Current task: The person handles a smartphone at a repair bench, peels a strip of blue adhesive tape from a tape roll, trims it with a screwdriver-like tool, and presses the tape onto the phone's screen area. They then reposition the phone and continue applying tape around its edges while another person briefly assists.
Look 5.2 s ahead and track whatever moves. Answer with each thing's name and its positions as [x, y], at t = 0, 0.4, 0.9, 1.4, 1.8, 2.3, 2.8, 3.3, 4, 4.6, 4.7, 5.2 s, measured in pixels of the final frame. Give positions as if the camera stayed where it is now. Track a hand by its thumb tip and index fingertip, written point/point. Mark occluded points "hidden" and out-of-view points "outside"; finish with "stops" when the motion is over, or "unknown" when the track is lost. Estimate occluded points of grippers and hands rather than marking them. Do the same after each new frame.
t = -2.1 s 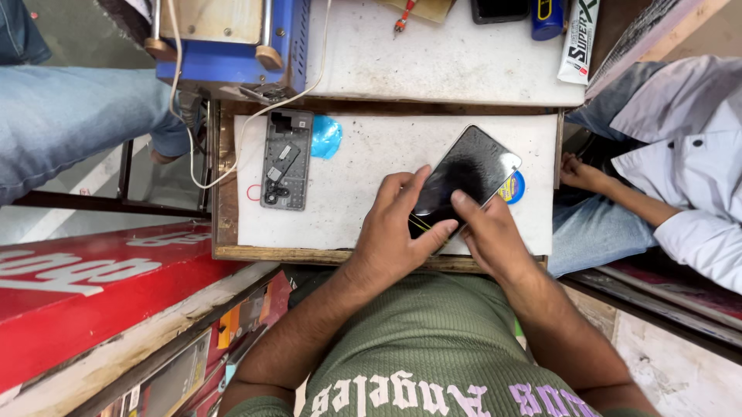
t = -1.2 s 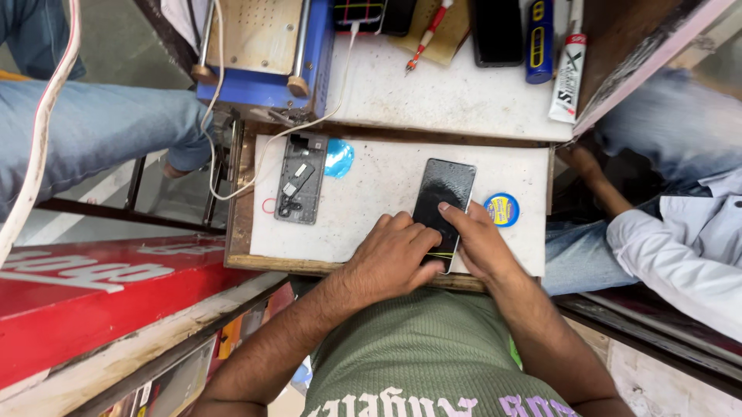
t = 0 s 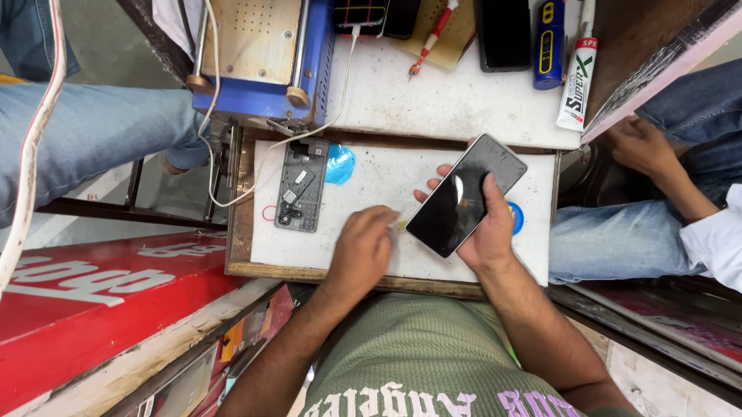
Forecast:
black smartphone: [466, 195] [432, 209] outside outside [246, 53] stops
blue spool with yellow label: [514, 218] [514, 218] [501, 217] [496, 223] [461, 230] [402, 222] [406, 219] [394, 222] [383, 238] [342, 268] [335, 266] [312, 250]
yellow rubber band: [400, 225] [421, 178] [460, 90] stops
left hand: [386, 232]/[393, 214] [402, 227]/[424, 211] [288, 47]/outside [278, 17]/outside [451, 239]/[451, 198] [393, 227]/[401, 202] [395, 229]/[404, 207] [387, 232]/[388, 210] [375, 246]/[373, 217] [352, 270]/[352, 252] [346, 270]/[346, 253] [327, 254]/[324, 237]
right hand: [494, 176]/[469, 147] [444, 195]/[411, 170] [483, 215]/[492, 182] [482, 228]/[495, 199] [445, 245]/[481, 217] [451, 236]/[444, 248] [439, 236]/[431, 225] [485, 230]/[463, 244] [460, 258]/[447, 265] [481, 246]/[486, 262] [532, 227]/[521, 246] [476, 228]/[469, 220]

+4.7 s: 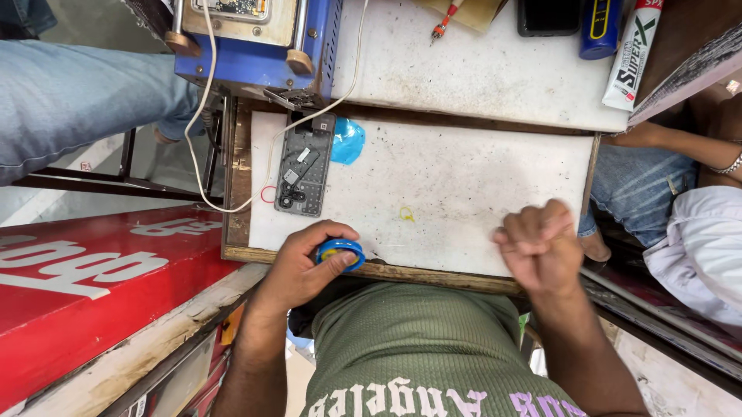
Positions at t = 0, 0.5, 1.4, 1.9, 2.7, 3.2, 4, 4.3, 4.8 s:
blue spool with yellow label: [340, 255] [315, 239] [383, 246] [403, 243] [415, 247] [407, 243] [409, 242] [417, 248] [422, 255]
left hand: [352, 258]/[352, 240] [331, 242]/[328, 223] [382, 256]/[396, 232] [403, 249]/[409, 234] [416, 250]/[420, 237] [412, 246]/[415, 231] [413, 245]/[418, 230] [418, 251]/[420, 236] [423, 260]/[424, 241]
right hand: [560, 218]/[546, 239] [495, 216]/[488, 206] [467, 200]/[460, 154] [505, 251]/[479, 259] [438, 241]/[439, 237] [437, 250]/[435, 238] [435, 242]/[440, 237] [440, 243]/[438, 237] [448, 254]/[448, 252]

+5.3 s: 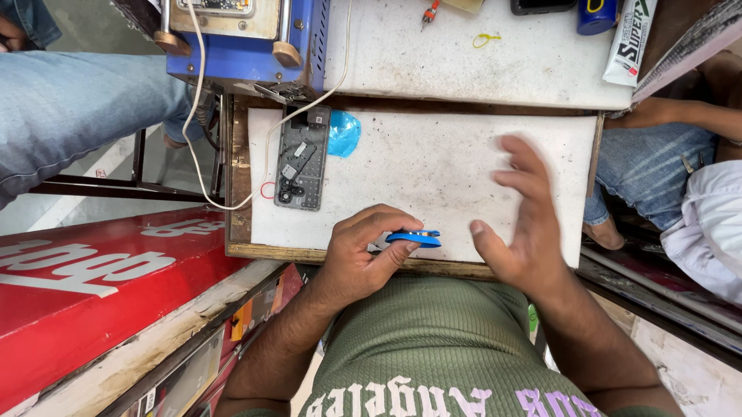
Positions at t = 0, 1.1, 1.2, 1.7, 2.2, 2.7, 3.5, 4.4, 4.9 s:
blue spool with yellow label: [413, 237] [424, 247] [424, 246] [416, 243] [424, 246] [430, 249] [428, 256] [426, 252] [420, 249]
left hand: [415, 244]/[418, 225] [419, 244]/[425, 233] [421, 244]/[424, 231] [417, 246]/[418, 231] [420, 246]/[423, 233] [426, 253]/[430, 237] [428, 258]/[437, 237] [425, 253]/[431, 233] [418, 251]/[424, 234]
right hand: [481, 222]/[496, 195] [446, 245]/[452, 238] [445, 244]/[453, 239] [462, 248]/[471, 245] [446, 250]/[448, 239] [455, 239]/[455, 240] [460, 249]/[460, 243] [460, 250]/[459, 238] [466, 262]/[461, 258]

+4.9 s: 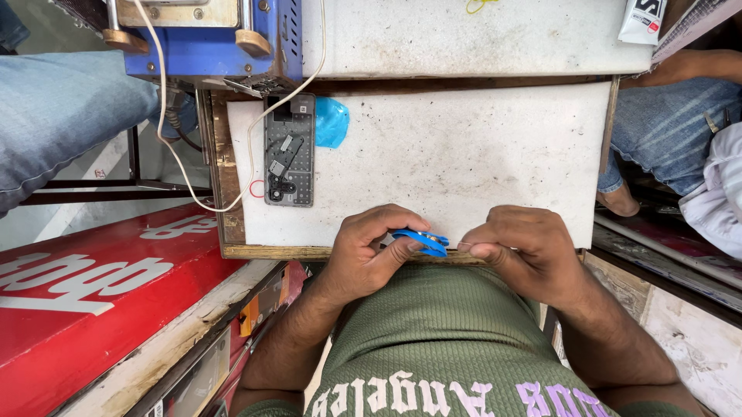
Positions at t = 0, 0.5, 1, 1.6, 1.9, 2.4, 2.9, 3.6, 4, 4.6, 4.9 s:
blue spool with yellow label: [421, 241] [431, 240] [420, 230] [405, 222] [406, 233] [426, 239] [430, 231] [439, 195] stops
red screwdriver: outside outside outside outside outside outside outside outside outside [449, 11] [379, 198]
left hand: [419, 243]/[424, 225] [431, 249]/[434, 222] [415, 236]/[426, 214] [396, 231]/[407, 211] [405, 238]/[406, 223] [429, 242]/[425, 226] [428, 231]/[425, 220] [275, 138]/[270, 128] [339, 95]/[334, 76] [423, 68]/[426, 50] [409, 202]/[406, 189]
right hand: [470, 251]/[465, 247] [508, 236]/[488, 239] [565, 218]/[540, 241] [603, 176]/[587, 196] [580, 183]/[557, 201] [454, 237]/[458, 226] [459, 232]/[463, 217] [456, 200]/[455, 184] [453, 194]/[454, 179] [453, 196]/[451, 181] [451, 200]/[452, 186]

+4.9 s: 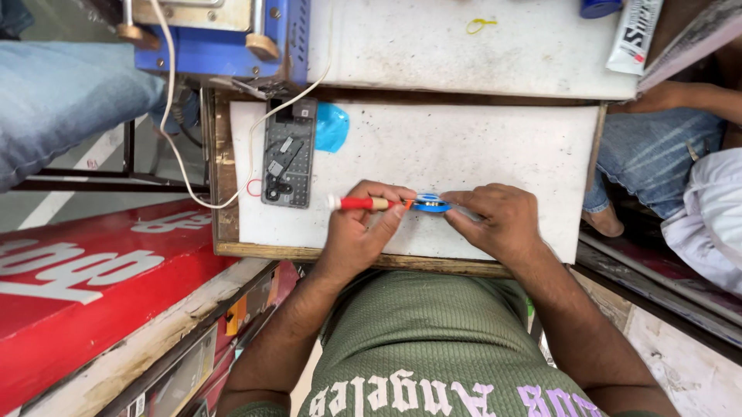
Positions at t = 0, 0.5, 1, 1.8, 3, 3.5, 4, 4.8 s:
blue spool with yellow label: [430, 203] [430, 207] [431, 205] [434, 200] [430, 202] [419, 216] [421, 222] [429, 226]
red screwdriver: [373, 203] [386, 222] [394, 233] [389, 223] [392, 169] [393, 163] [379, 183] [382, 226]
left hand: [402, 210]/[400, 197] [418, 219]/[413, 213] [423, 221]/[420, 215] [421, 214]/[414, 205] [420, 190]/[419, 188] [416, 184]/[416, 185] [405, 204]/[406, 199] [414, 228]/[408, 217]
right hand: [444, 211]/[444, 196] [439, 215]/[445, 203] [442, 220]/[448, 201] [456, 198]/[455, 201] [456, 182]/[457, 184] [430, 207]/[437, 183] [432, 225]/[437, 207] [438, 238]/[450, 216]

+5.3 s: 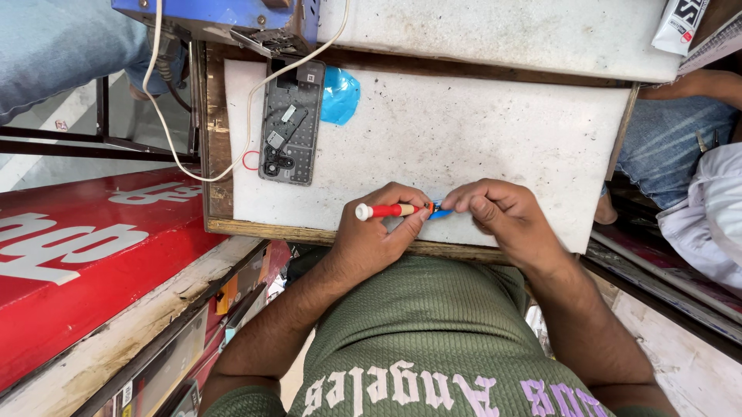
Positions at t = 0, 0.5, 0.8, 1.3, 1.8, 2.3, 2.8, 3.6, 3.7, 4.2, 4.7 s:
blue spool with yellow label: [438, 211] [433, 211] [434, 210] [429, 211] [427, 209] [427, 208] [428, 203] [444, 208] [449, 211] [457, 210] [453, 217]
red screwdriver: [394, 210] [389, 196] [391, 198] [386, 183] [387, 169] [395, 157] [376, 189] [377, 153] [381, 143] stops
left hand: [425, 213]/[421, 204] [421, 206]/[416, 199] [422, 208]/[416, 202] [415, 198]/[413, 196] [412, 189]/[407, 184] [416, 180]/[411, 165] [405, 196]/[391, 183] [392, 176]/[365, 136] [420, 199]/[398, 149] [440, 225]/[459, 199] [440, 229]/[459, 205]
right hand: [476, 198]/[462, 211] [442, 217]/[439, 190] [438, 217]/[439, 181] [432, 219]/[436, 170] [427, 221]/[434, 166] [426, 217]/[439, 160] [430, 209]/[448, 149] [454, 209]/[501, 144] [460, 214]/[521, 148] [527, 212]/[543, 159] [483, 213]/[527, 151]

